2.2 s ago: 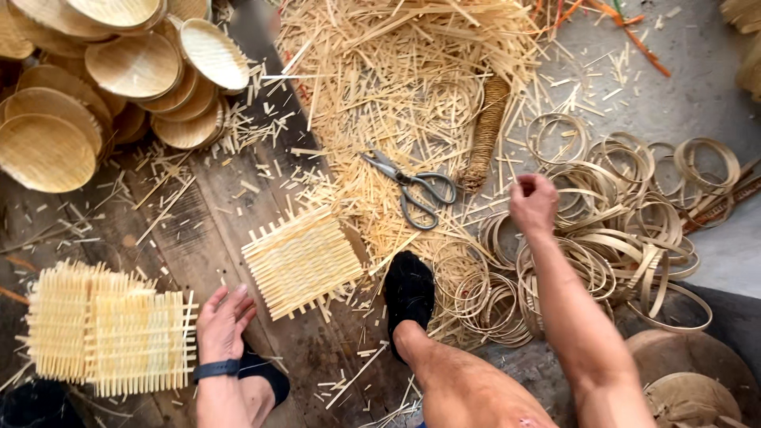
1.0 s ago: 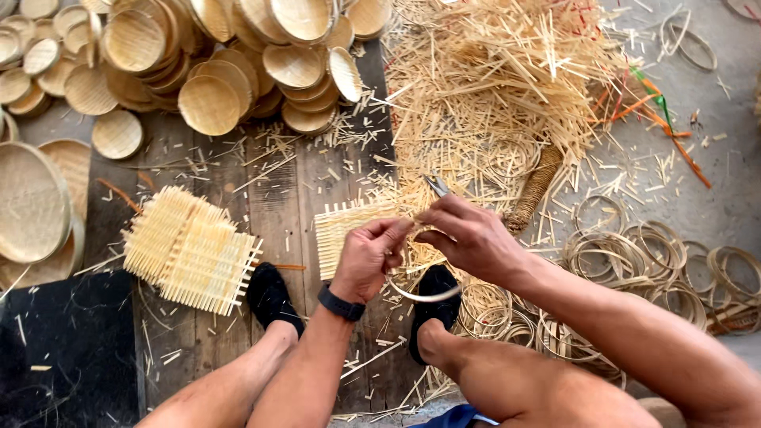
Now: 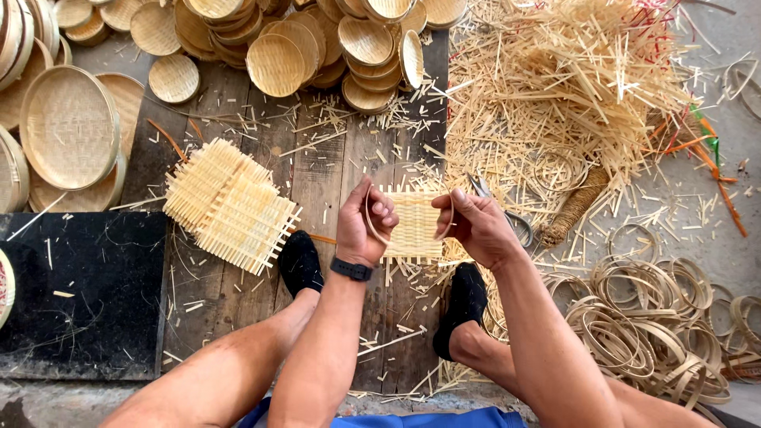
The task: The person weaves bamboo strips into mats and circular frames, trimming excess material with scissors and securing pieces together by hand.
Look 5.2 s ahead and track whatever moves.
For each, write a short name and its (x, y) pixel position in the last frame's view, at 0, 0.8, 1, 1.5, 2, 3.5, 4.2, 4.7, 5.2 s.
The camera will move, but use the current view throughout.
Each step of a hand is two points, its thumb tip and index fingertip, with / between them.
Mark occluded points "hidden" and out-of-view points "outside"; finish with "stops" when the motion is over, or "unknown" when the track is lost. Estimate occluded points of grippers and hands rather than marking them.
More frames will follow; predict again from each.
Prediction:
left hand: (364, 178)/(373, 198) (367, 195)/(367, 202) (371, 214)/(369, 213) (371, 223)/(365, 216) (371, 223)/(367, 219) (410, 201)/(409, 196) (406, 200)/(404, 204) (400, 204)/(396, 210) (401, 232)/(398, 234)
right hand: (457, 189)/(436, 204) (426, 214)/(427, 213) (425, 220)/(427, 219) (422, 221)/(426, 215) (422, 220)/(425, 217) (396, 243)/(393, 257) (420, 208)/(424, 218) (422, 203)/(426, 217) (527, 231)/(535, 237)

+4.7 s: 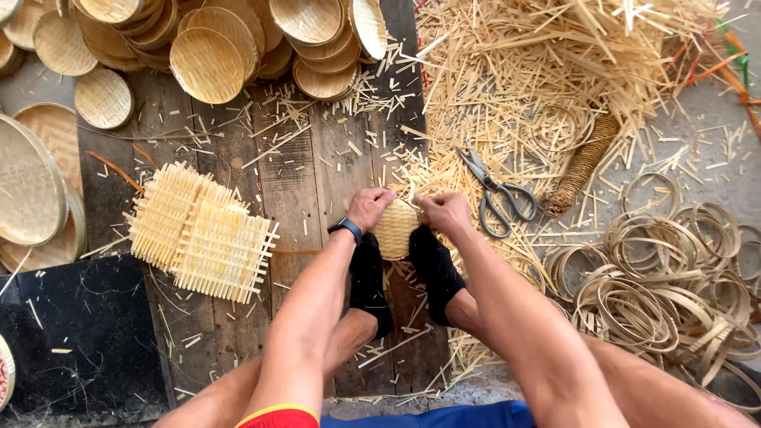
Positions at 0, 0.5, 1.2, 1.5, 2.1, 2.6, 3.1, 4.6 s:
woven bamboo mat: (398, 221) (394, 219) (406, 211) (401, 209) (407, 208) (404, 211) (404, 214) (406, 232)
metal scissors: (496, 191) (496, 191) (496, 215) (468, 231) (449, 223) (450, 221) (458, 222) (457, 225)
round wooden mold with block handle: hidden (398, 222) (407, 222) (400, 223) (404, 224) (397, 230) (399, 230) (403, 240)
left hand: (395, 194)/(392, 201) (398, 231)/(394, 235) (406, 239)/(410, 208) (406, 242)/(395, 208) (410, 240)/(401, 212) (398, 246)/(409, 218) (409, 246)/(405, 218) (403, 252)/(404, 222)
right hand: (417, 196)/(424, 209) (543, 217)/(552, 220) (495, 243)/(509, 238) (470, 248)/(488, 232) (458, 235)/(478, 215) (468, 224)/(481, 219) (481, 223)/(489, 219) (481, 228)/(489, 220)

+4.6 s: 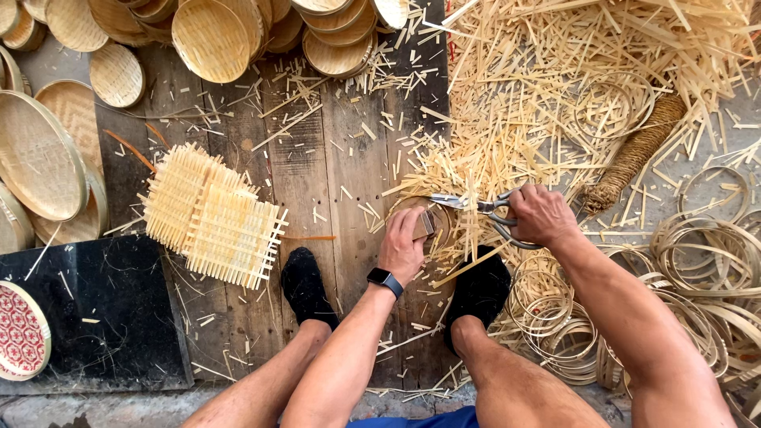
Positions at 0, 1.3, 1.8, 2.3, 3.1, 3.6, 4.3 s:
woven bamboo mat: (422, 216) (422, 221) (424, 225) (420, 229) (431, 233) (434, 236) (432, 223)
metal scissors: (485, 208) (477, 209) (475, 206) (469, 209) (533, 171) stops
round wooden mold with block handle: (420, 225) (420, 226) (422, 227) (419, 231) (434, 236) (434, 236) (432, 222)
left hand: (420, 237)/(422, 206) (418, 246)/(433, 215) (416, 248)/(440, 229) (413, 252)/(428, 247) (416, 223)/(413, 211) (417, 218)/(412, 212) (413, 235)/(416, 229)
right hand: (512, 212)/(524, 204) (507, 213)/(518, 206) (494, 216)/(512, 204) (483, 218)/(505, 209) (452, 218)/(457, 216) (454, 216)/(459, 220) (452, 234)/(455, 241)

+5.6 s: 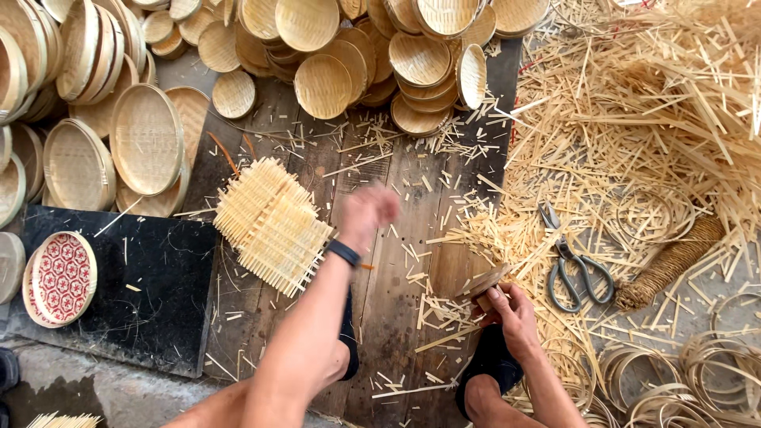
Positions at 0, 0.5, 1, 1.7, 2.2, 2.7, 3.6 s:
round wooden mold with block handle: (484, 285) (450, 266) (451, 264) hidden hidden hidden hidden
woven bamboo mat: (285, 246) (285, 246) (304, 233) (450, 266) (461, 266) (468, 254) (468, 254)
left hand: (379, 182)/(391, 195) (365, 244)/(343, 233) (292, 256)/(303, 250) (420, 267)/(413, 259) (422, 267)/(414, 253) (383, 252)/(368, 242) (544, 293)/(565, 291)
right hand: (492, 291)/(486, 286) (469, 274)/(464, 280) (480, 271)/(475, 277) (474, 274)/(478, 268) (483, 273)/(494, 266) outside (695, 346)/(667, 334)

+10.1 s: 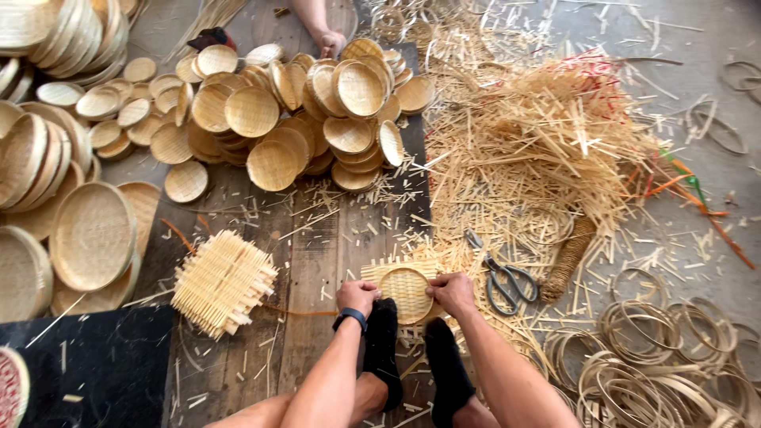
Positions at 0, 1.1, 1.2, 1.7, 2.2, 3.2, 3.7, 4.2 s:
metal scissors: (498, 272) (498, 272) (498, 272) (498, 272) (498, 272) (498, 272) (498, 272) (487, 289)
woven bamboo mat: (402, 291) (422, 282) (423, 282) (422, 280) (420, 284) (416, 282) (406, 271) (411, 267)
thin bamboo ring: (404, 295) (421, 289) (420, 288) (419, 286) (418, 289) (413, 292) hidden hidden
left hand: (379, 293)/(373, 288) (418, 260)/(418, 255) (418, 258)/(417, 254) (416, 255)/(415, 253) (415, 256)/(413, 256) (408, 268)/(408, 261) (397, 310)/(403, 306) (416, 293)/(411, 268)
right hand: (429, 291)/(432, 282) (411, 310)/(412, 326) (409, 308)/(411, 322) (409, 307)/(408, 316) (411, 312)/(411, 314) (439, 257)/(447, 268) (506, 285)/(510, 288) (493, 314)/(495, 304)

